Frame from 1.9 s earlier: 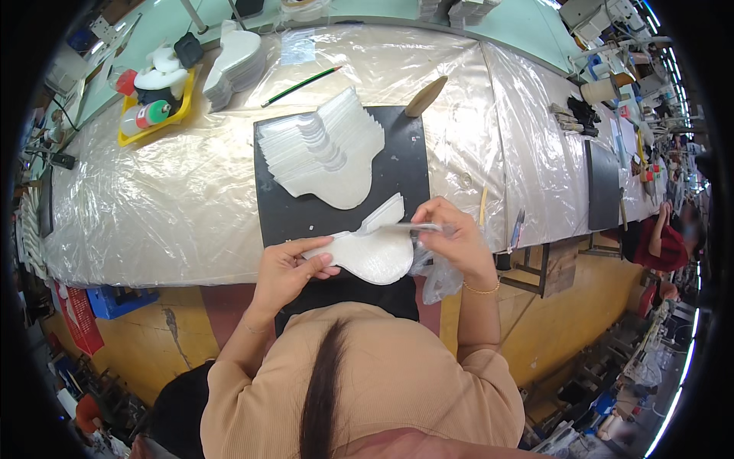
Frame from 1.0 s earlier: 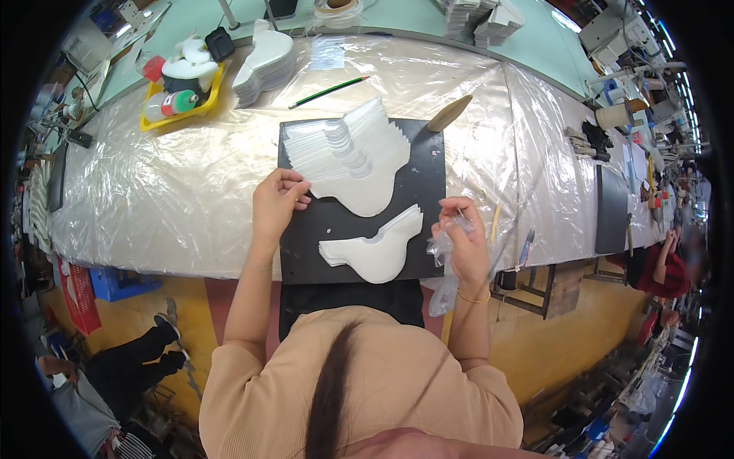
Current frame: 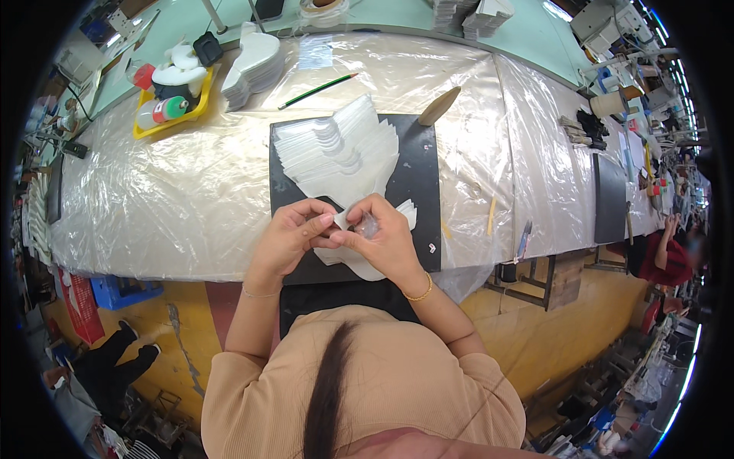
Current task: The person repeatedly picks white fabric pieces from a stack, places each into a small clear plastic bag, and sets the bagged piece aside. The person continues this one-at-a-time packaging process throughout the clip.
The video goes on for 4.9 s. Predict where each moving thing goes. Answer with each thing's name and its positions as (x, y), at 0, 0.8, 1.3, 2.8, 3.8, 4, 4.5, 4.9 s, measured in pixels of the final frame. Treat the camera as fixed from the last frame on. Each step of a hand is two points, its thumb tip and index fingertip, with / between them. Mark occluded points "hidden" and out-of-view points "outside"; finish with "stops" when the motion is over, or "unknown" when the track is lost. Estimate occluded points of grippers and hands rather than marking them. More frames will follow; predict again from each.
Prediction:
white fabric piece: (360, 184) (379, 193) (364, 231) (371, 259) (371, 259) (371, 259) (371, 259) hidden
white fabric piece: hidden (352, 185) (352, 185) (346, 189) (373, 188) (375, 191) (381, 194) (372, 245)
bunch of clear plastic film: (367, 226) (384, 234) (407, 231) (447, 230) (385, 231) (395, 229) (398, 234) (410, 231)
left hand: (327, 214)/(333, 214) (352, 236)/(354, 229) (337, 235)/(339, 214) (289, 185)/(288, 181) (343, 224)/(346, 224) (341, 225)/(345, 223) (347, 232)/(349, 221) (342, 241)/(347, 226)
right hand: (333, 237)/(355, 220) (358, 237)/(372, 237) (385, 228)/(402, 234) (422, 213)/(429, 207) (355, 232)/(372, 231) (361, 235)/(375, 229) (367, 237)/(383, 239) (389, 231)/(397, 227)

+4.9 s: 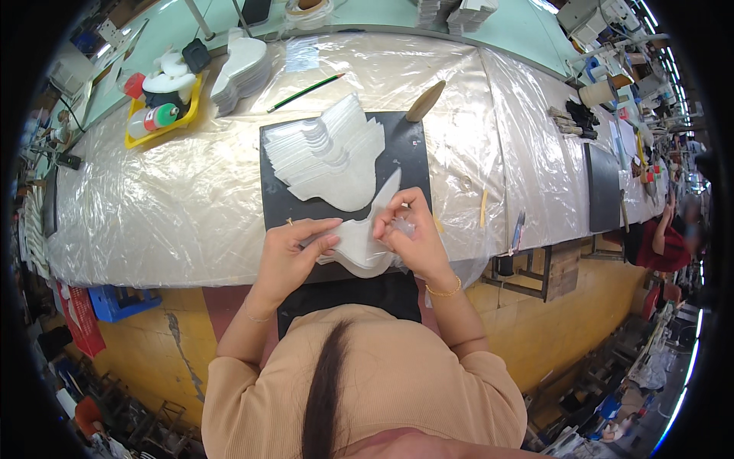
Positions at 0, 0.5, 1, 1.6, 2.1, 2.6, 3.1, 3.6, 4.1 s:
white fabric piece: (361, 240) (368, 253) (373, 245) (377, 247) (364, 258) (364, 258) (364, 258) (364, 258) hidden
white fabric piece: (345, 184) (345, 184) (345, 184) (345, 184) (345, 185) (356, 182) (362, 185) (363, 198) (365, 238)
bunch of clear plastic film: (401, 226) (472, 224) (421, 215) (494, 194) (427, 203) (363, 227) (373, 225) (383, 229) (405, 225)
left hand: (334, 239)/(339, 224) (331, 257)/(335, 241) (348, 257)/(344, 227) (364, 277)/(361, 243) (295, 188)/(283, 177) (336, 215)/(322, 199) (334, 218)/(322, 205) (347, 232)/(337, 202) (328, 238)/(331, 220)
right hand: (380, 227)/(389, 223) (463, 213)/(477, 220) (398, 221)/(418, 209) (487, 179)/(488, 179) (406, 189)/(410, 189) (330, 243)/(356, 220) (346, 230)/(365, 233) (359, 232)/(373, 236) (380, 231)/(398, 223)

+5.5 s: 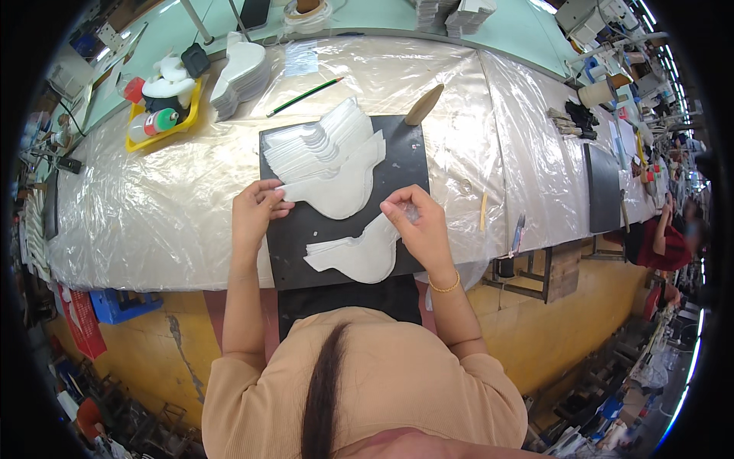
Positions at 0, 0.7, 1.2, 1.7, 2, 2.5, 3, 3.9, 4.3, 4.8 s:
white fabric piece: (337, 190) (354, 190) (356, 221) (375, 260) (367, 263) stops
white fabric piece: hidden hidden hidden (343, 188) (343, 188) (341, 189) (343, 196) (348, 182) (355, 186) (361, 187)
bunch of clear plastic film: (409, 213) (371, 232) (388, 235) (509, 229) (511, 224) (395, 207) (367, 221) (354, 216) (359, 228) (370, 232)
left hand: (281, 189)/(278, 187) (344, 232)/(349, 232) (331, 234)/(329, 215) (344, 264)/(350, 248) (317, 208)/(299, 193) (288, 184)/(281, 180) (292, 201)/(296, 200) (308, 217)/(310, 217) (336, 232)/(337, 225) (336, 232)/(338, 227)
right hand: (382, 207)/(389, 205) (339, 242)/(363, 233) (373, 236)/(386, 243) (524, 209)/(535, 215) (523, 202)/(531, 208) (382, 209)/(389, 202) (337, 233)/(352, 219) (340, 217)/(349, 217) (325, 239)/(347, 230) (343, 242)/(356, 233)

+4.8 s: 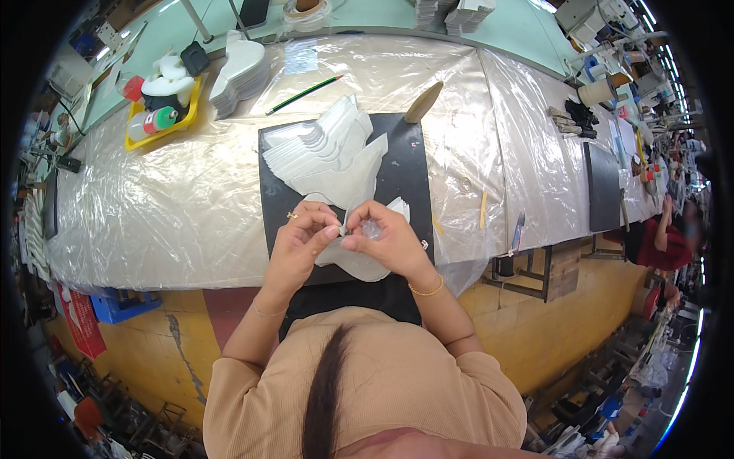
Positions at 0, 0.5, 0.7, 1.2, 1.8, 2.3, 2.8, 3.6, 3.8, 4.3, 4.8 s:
white fabric piece: (360, 184) (369, 183) (366, 191) (367, 223) (369, 254) (363, 264) stops
white fabric piece: hidden hidden hidden hidden hidden (327, 176) (349, 187) (363, 188) stops
bunch of clear plastic film: (369, 229) (383, 229) (375, 234) (397, 222) (513, 218) (427, 221) (360, 224) (377, 228) (383, 232) (387, 235) (390, 234)
left hand: (335, 230)/(337, 225) (337, 232)/(340, 220) (338, 230)/(338, 216) (332, 236)/(336, 212) (323, 251)/(316, 226) (290, 190)/(288, 186) (328, 214)/(336, 219) (340, 221)/(344, 224) (345, 222)/(349, 225) (353, 228)/(352, 232) (347, 226)/(349, 224)
right hand: (342, 240)/(355, 230) (361, 233)/(375, 232) (364, 238)/(379, 243) (371, 228)/(390, 223) (512, 206)/(523, 202) (408, 202)/(414, 192) (329, 238)/(348, 219) (355, 223)/(364, 222) (363, 229)/(362, 221) (364, 230)/(361, 221) (369, 229)/(366, 226)

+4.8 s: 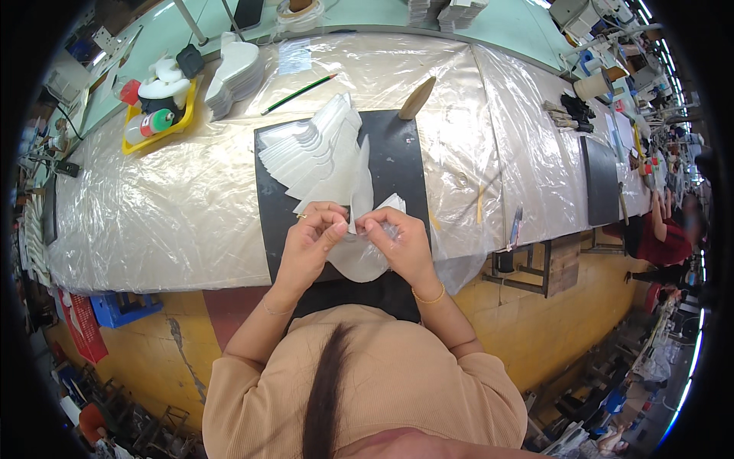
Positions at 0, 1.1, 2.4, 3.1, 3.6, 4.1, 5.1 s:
white fabric piece: (360, 189) (364, 257) (358, 265) (358, 265) (358, 265) hidden hidden
white fabric piece: (330, 187) (330, 187) (357, 186) (355, 188) (350, 207) (368, 260) (363, 257)
bunch of clear plastic film: (387, 231) (476, 227) (363, 226) (373, 231) (377, 229) (513, 194) (467, 224)
left hand: (343, 223)/(345, 221) (318, 256)/(324, 246) (322, 218)/(327, 216) (342, 236)/(344, 231) (335, 231)/(335, 209) (317, 259)/(328, 245) (329, 274)/(336, 232)
right hand: (365, 226)/(362, 222) (481, 217)/(491, 223) (337, 235)/(349, 219) (348, 228)/(355, 225) (372, 204)/(372, 214) (490, 173)/(502, 192) (458, 221)/(466, 206)

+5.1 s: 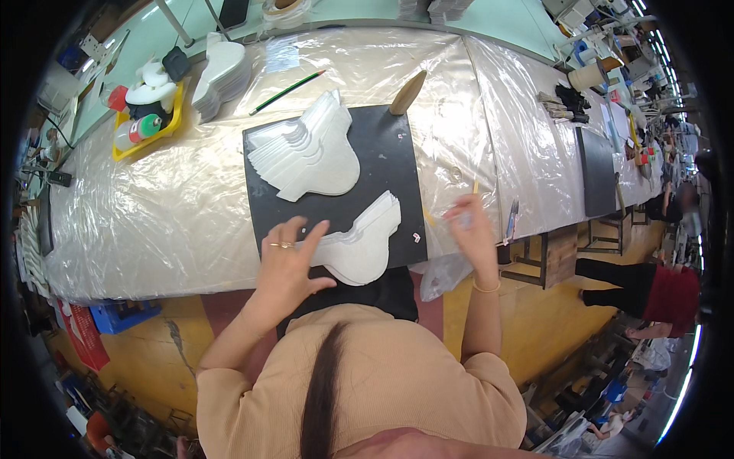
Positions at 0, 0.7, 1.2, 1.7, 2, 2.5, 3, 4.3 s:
white fabric piece: (357, 256) (363, 242) (350, 253) (350, 253) (350, 253) (350, 253) hidden hidden
white fabric piece: (330, 171) (330, 171) (333, 170) (338, 171) (342, 171) (350, 198) (358, 254) (359, 247)
bunch of clear plastic film: (462, 219) (390, 195) (428, 189) (346, 211) (359, 208) (390, 191) (537, 186) (402, 207)
left hand: (324, 275)/(329, 232) (336, 270)/(361, 226) (293, 197)/(281, 187) (304, 205)/(310, 204) (326, 216)/(330, 214) (321, 219)/(318, 192) (319, 255)/(330, 240) (296, 196)/(282, 186)
right hand: (453, 216)/(460, 201) (394, 217)/(373, 197) (403, 180)/(409, 168) (321, 216)/(329, 201) (328, 217)/(340, 209) (368, 181)/(377, 187) (519, 163)/(523, 175) (386, 193)/(386, 185)

